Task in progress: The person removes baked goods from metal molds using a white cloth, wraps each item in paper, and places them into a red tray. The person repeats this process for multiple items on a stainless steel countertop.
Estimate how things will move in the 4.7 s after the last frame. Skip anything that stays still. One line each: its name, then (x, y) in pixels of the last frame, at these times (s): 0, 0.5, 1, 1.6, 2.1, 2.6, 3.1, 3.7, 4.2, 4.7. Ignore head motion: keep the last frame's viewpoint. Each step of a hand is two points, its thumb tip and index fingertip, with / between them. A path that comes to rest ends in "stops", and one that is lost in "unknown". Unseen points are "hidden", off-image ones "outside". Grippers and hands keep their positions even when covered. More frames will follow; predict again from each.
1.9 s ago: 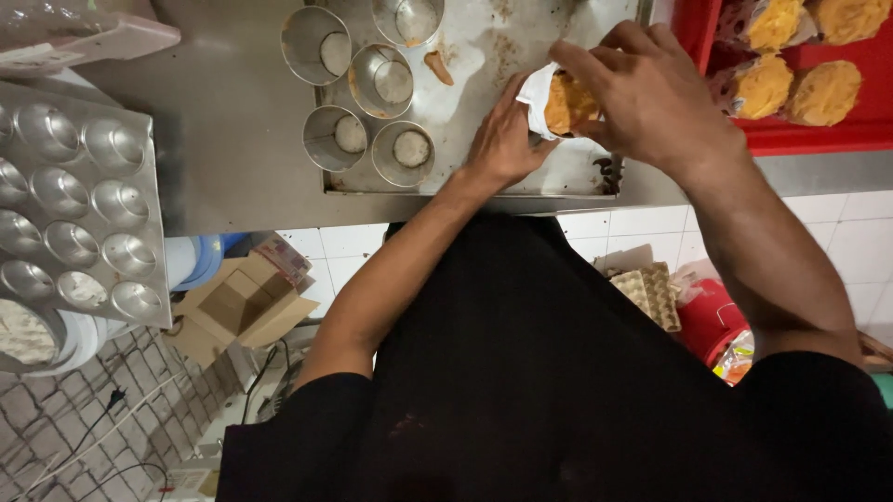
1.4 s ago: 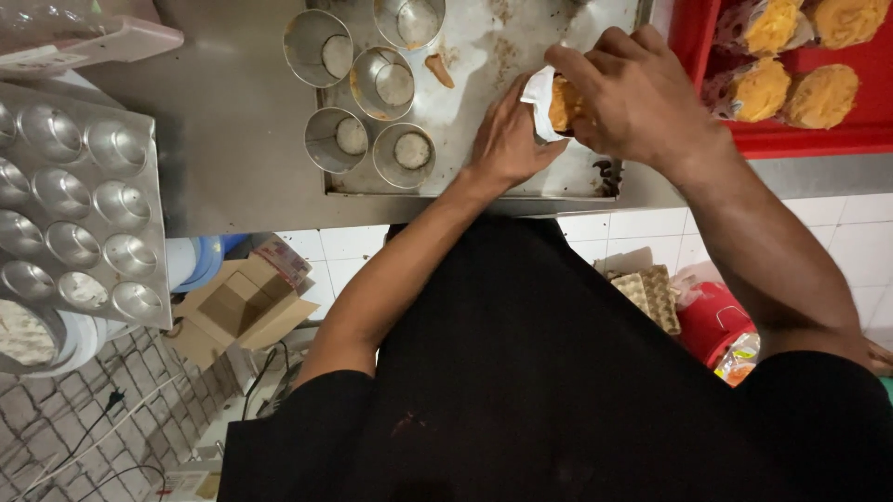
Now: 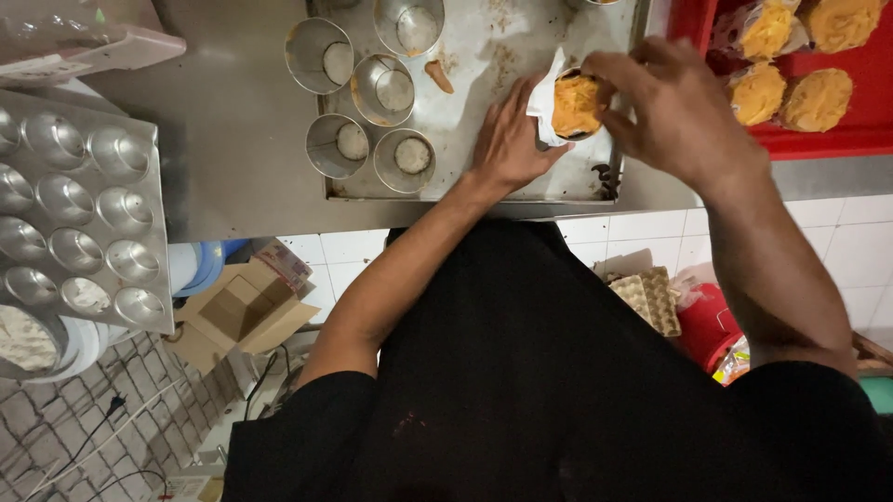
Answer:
white cloth: (544, 100) (542, 97) (546, 106) (546, 110) (547, 116) (556, 120) (555, 125) (553, 120) (561, 109) (561, 106)
orange cake in patterned paper: (576, 105) (576, 107) (575, 108) (576, 113) (578, 117) (588, 118) (588, 122) (587, 117) stops
round metal mold: (575, 109) (573, 109) (574, 111) (577, 115) (580, 119) (590, 121) stops
left hand: (574, 147)/(540, 73) (572, 145)/(538, 74) (576, 142)/(545, 70) (583, 177)/(551, 67) (559, 137)/(560, 70) (579, 140)/(569, 71) (579, 145)/(561, 69) (583, 170)/(552, 94) (532, 166)/(548, 76) (596, 141)/(584, 80)
right hand: (600, 114)/(585, 62) (590, 77)/(579, 33) (599, 89)/(553, 56) (604, 92)/(567, 68) (583, 71)/(580, 72) (590, 82)/(584, 71) (587, 86)/(594, 82) (583, 86)/(592, 71) (591, 66)/(594, 56) (591, 78)/(598, 61)

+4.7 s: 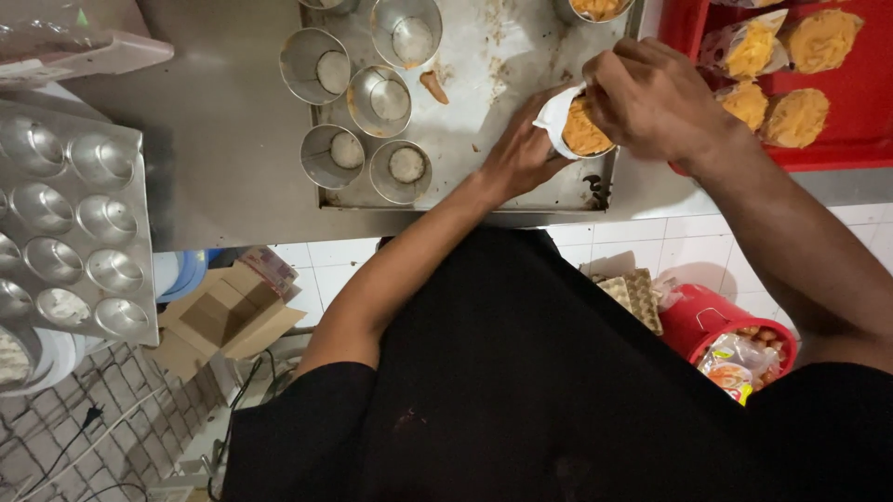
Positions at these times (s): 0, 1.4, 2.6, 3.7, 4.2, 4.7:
white cloth: (555, 117) (547, 122) (557, 122) (658, 201) (701, 199) (683, 179)
orange cake in patterned paper: (586, 127) (614, 117) (626, 117) (731, 209) outside outside
round metal mold: (586, 130) (592, 105) (599, 85) stops
left hand: (589, 152)/(577, 92) (587, 154)/(570, 78) (628, 170)/(610, 77) (629, 174)/(632, 183) (683, 156)/(690, 169) (661, 156)/(658, 145)
right hand: (586, 92)/(593, 76) (639, 86)/(659, 55) (626, 162)/(664, 78) (713, 252)/(776, 184) outside outside

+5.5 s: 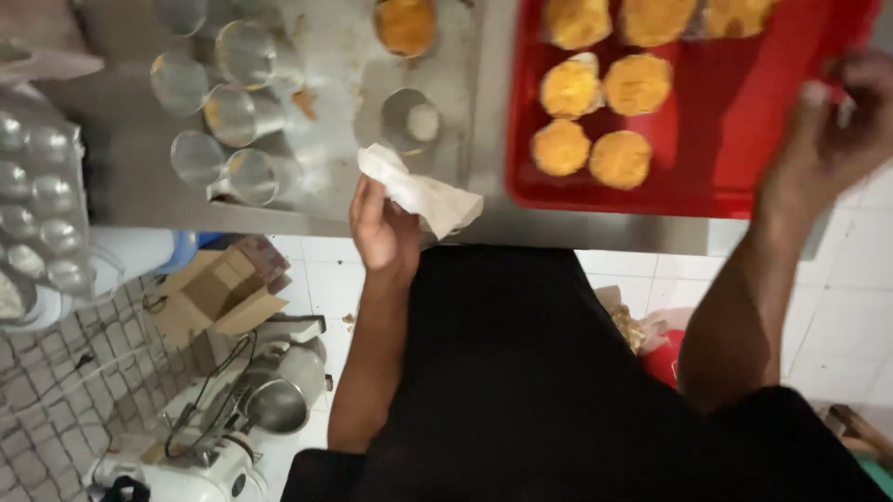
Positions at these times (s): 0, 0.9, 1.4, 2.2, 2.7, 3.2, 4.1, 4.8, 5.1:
white cloth: (421, 195) (407, 194) (391, 136) (284, 148) (307, 150) (296, 132) (278, 147) (391, 101) (386, 120)
round metal mold: (410, 120) (410, 120) (410, 120) (275, 132) (293, 130) (286, 115) (268, 130) stops
left hand: (380, 176)/(389, 159) (382, 191)/(375, 180) (345, 161)/(343, 154) (269, 191)/(268, 183) (295, 190)/(303, 183) (276, 174)/(275, 167) (257, 184)/(264, 179) (390, 157)/(380, 147) (415, 149)/(418, 128)
right hand: (818, 80)/(839, 79) (434, 191)/(434, 181) (448, 136)/(456, 136) (305, 134)/(296, 119) (325, 131)/(310, 116) (314, 112)/(304, 97) (297, 130)/(282, 121) (448, 117)/(460, 121) (382, 147)/(393, 156)

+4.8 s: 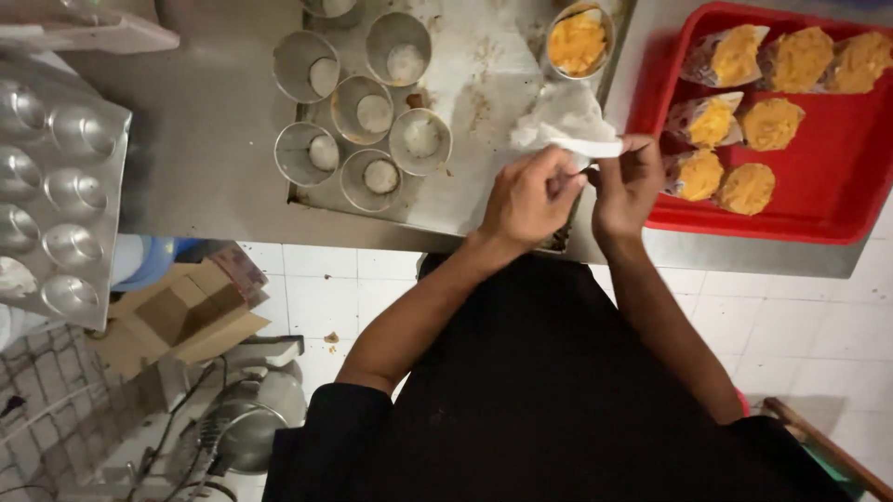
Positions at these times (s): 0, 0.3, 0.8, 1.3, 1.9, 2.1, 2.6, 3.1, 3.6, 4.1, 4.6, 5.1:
white cloth: (567, 125) (546, 143) (517, 86) (545, 58) (553, 71) (549, 118) (533, 174) (537, 176) (538, 175) (534, 180) stops
orange cake in patterned paper: (578, 42) (578, 42) (578, 42) (581, 41) (584, 51) (580, 106) (561, 172) (564, 176) (566, 172) (585, 173) (573, 186) (569, 187)
round metal mold: (576, 45) (576, 45) (576, 45) (580, 44) (583, 54) (579, 109) (558, 175) (559, 178) (559, 175) (556, 172) (563, 185) (556, 185)
left hand: (581, 181)/(572, 171) (554, 172)/(555, 151) (518, 102)/(508, 96) (557, 95)/(542, 27) (574, 91)/(551, 27) (564, 140)/(549, 81) (544, 201)/(531, 144) (553, 195)/(542, 159) (557, 197)/(540, 152) (558, 187)/(535, 152) (576, 213)/(542, 139) (565, 205)/(541, 143)
right hand: (609, 144)/(621, 149) (562, 170)/(579, 180) (562, 171)/(572, 159) (583, 175)/(589, 170) (584, 180)/(587, 175) (593, 183)/(597, 179) (548, 200)/(555, 190) (544, 196)/(553, 182) (560, 199)/(570, 185) (582, 195)/(601, 193) (569, 210)/(613, 188) (556, 212)/(581, 157)

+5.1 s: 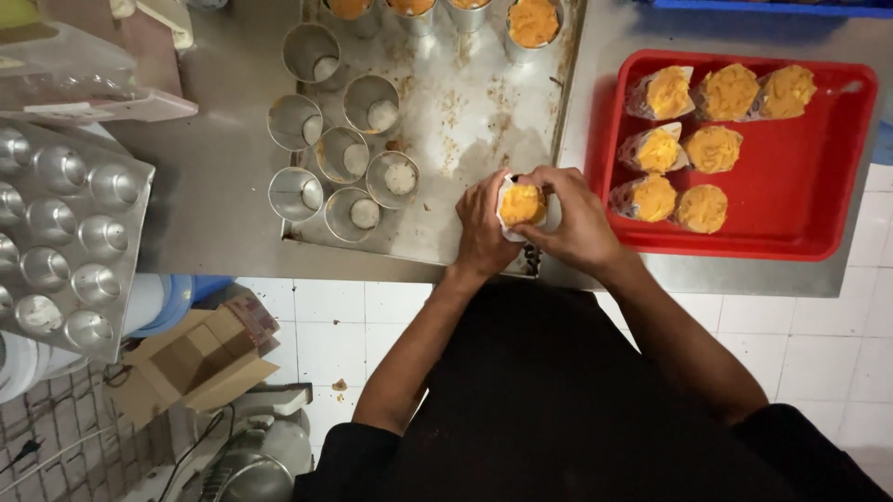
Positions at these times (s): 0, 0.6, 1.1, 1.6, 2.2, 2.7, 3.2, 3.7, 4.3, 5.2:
white cloth: (504, 209) (505, 206) (507, 209) (522, 216) (513, 237) (521, 241) (526, 244) (534, 242) (536, 253) (542, 270)
orange cake in patterned paper: (522, 205) (523, 210) (536, 203) (552, 198) (535, 221) (571, 219) (817, 194) (768, 157) stops
round metal mold: (522, 209) (523, 212) (520, 202) (533, 181) (521, 188) stops
left hand: (532, 227)/(504, 172) (523, 236)/(506, 173) (542, 225)/(506, 172) (534, 214)/(508, 171) (528, 210)/(513, 186) (535, 226)/(506, 186) (540, 256)/(514, 203) (530, 237)/(517, 206) (541, 246)/(513, 218) (521, 268)/(510, 246)
right hand: (516, 230)/(531, 178) (524, 232)/(520, 187) (536, 226)/(545, 174) (577, 220)/(604, 165) (551, 250)/(565, 200) (584, 258)/(600, 190) (822, 212)/(884, 176) (786, 188)/(857, 120) (820, 191)/(873, 127) (557, 275)/(563, 265)

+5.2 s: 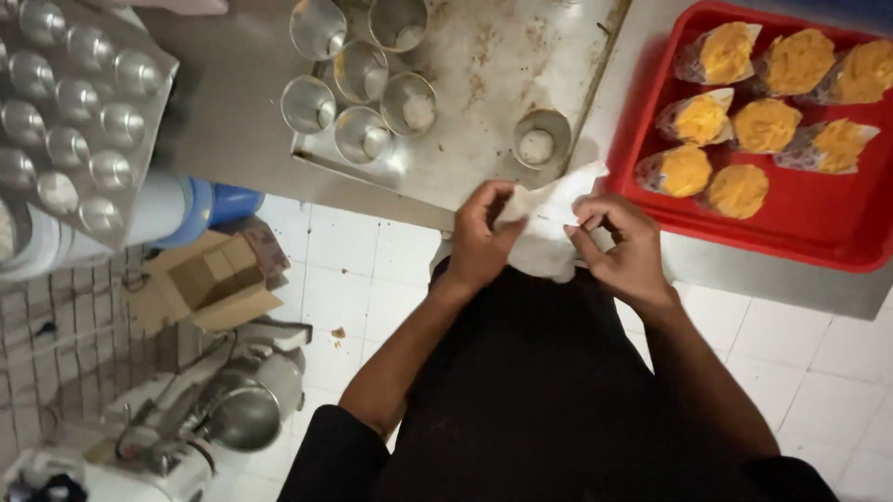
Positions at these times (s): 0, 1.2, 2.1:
white cloth: (550, 220) (538, 164) (497, 165)
round metal mold: (541, 139) (536, 128) (475, 48)
left hand: (528, 215)/(521, 191) (507, 185)/(506, 133) (481, 174)/(483, 143)
right hand: (565, 228)/(573, 216) (559, 139)/(575, 125) (512, 187)/(538, 153)

